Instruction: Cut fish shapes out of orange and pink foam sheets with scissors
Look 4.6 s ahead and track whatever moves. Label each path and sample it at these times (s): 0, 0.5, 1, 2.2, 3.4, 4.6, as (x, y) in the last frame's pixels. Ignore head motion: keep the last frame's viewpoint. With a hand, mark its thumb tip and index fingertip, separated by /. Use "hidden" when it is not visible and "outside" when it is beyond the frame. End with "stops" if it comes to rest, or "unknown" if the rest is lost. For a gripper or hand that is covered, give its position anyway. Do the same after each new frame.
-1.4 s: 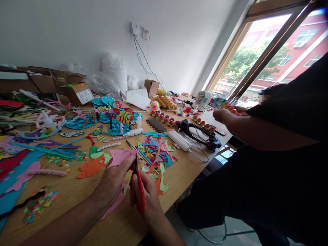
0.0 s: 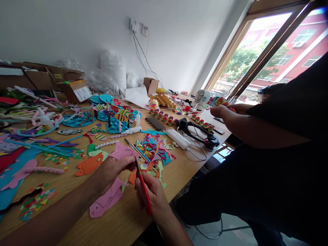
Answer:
small pink foam fish: (122, 152) (122, 152) (124, 153) (125, 154) (128, 156) (130, 158)

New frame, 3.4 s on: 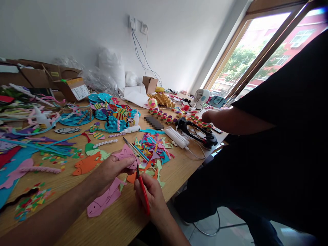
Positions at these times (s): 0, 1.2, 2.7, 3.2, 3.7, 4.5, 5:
red-handled scissors: (142, 184) (143, 186) (143, 190) stops
left hand: (137, 159)/(135, 168) (137, 159)/(136, 167) (135, 169)/(129, 171) (137, 165)/(131, 171) (135, 165)/(129, 171) stops
right hand: (132, 178)/(138, 192) (133, 179)/(140, 192) (132, 185)/(142, 197) stops

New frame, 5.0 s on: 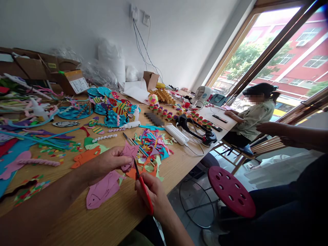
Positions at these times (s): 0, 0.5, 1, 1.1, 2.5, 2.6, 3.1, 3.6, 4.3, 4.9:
left hand: (135, 161)/(128, 167) (134, 161)/(128, 169) (141, 160)/(132, 166) (141, 160)/(133, 165) (136, 163)/(128, 169) (136, 164)/(128, 169) (136, 167)/(130, 167) (136, 164)/(130, 166) stops

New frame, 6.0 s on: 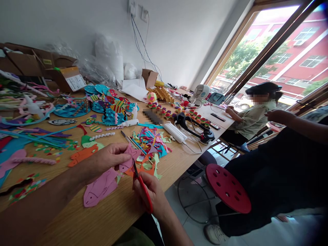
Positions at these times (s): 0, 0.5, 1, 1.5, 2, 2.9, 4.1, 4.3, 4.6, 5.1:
small pink foam fish: (129, 157) (130, 157) (132, 156) (132, 158) (132, 160) (136, 163) stops
left hand: (135, 158)/(127, 161) (136, 155)/(129, 160) (139, 156)/(132, 161) (138, 156)/(134, 160) (138, 153)/(131, 157) (139, 154)/(133, 160) (139, 154)/(133, 159) (139, 154)/(133, 161) stops
right hand: (131, 181)/(138, 191) (130, 178)/(138, 190) (132, 175)/(138, 187) (132, 178)/(140, 188) (132, 175)/(138, 189) (137, 174)/(136, 188) (136, 172)/(137, 186) (136, 173)/(135, 186) stops

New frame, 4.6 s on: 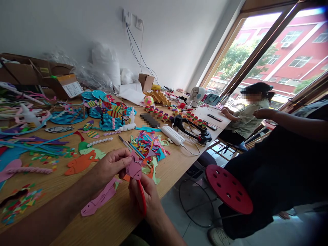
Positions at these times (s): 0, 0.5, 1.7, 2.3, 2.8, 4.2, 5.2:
red-handled scissors: (140, 189) (141, 189) (142, 190) (142, 189) (141, 189) (141, 178) (132, 181)
small pink foam fish: (134, 167) (134, 169) (135, 171) (132, 173) (130, 177) (129, 158) (119, 154)
right hand: (133, 176)/(131, 189) (133, 175)/(133, 189) (135, 177)/(134, 190) (134, 180)/(136, 194) (131, 183)/(139, 195) (134, 169)/(135, 182) (124, 171)/(127, 188)

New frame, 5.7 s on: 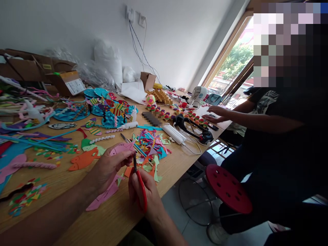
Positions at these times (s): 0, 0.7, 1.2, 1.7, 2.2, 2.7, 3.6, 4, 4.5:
left hand: (135, 151)/(134, 153) (138, 154)/(137, 157) (138, 157)/(137, 159) (136, 158)/(135, 161) (137, 159)/(135, 161) (136, 160)/(136, 163) (137, 159)/(136, 162) (136, 156)/(133, 159) (136, 156)/(133, 159)
right hand: (132, 170)/(133, 187) (136, 170)/(135, 185) (134, 173)/(138, 189) (132, 179)/(139, 190) (130, 178)/(138, 191) (131, 180)/(141, 191) stops

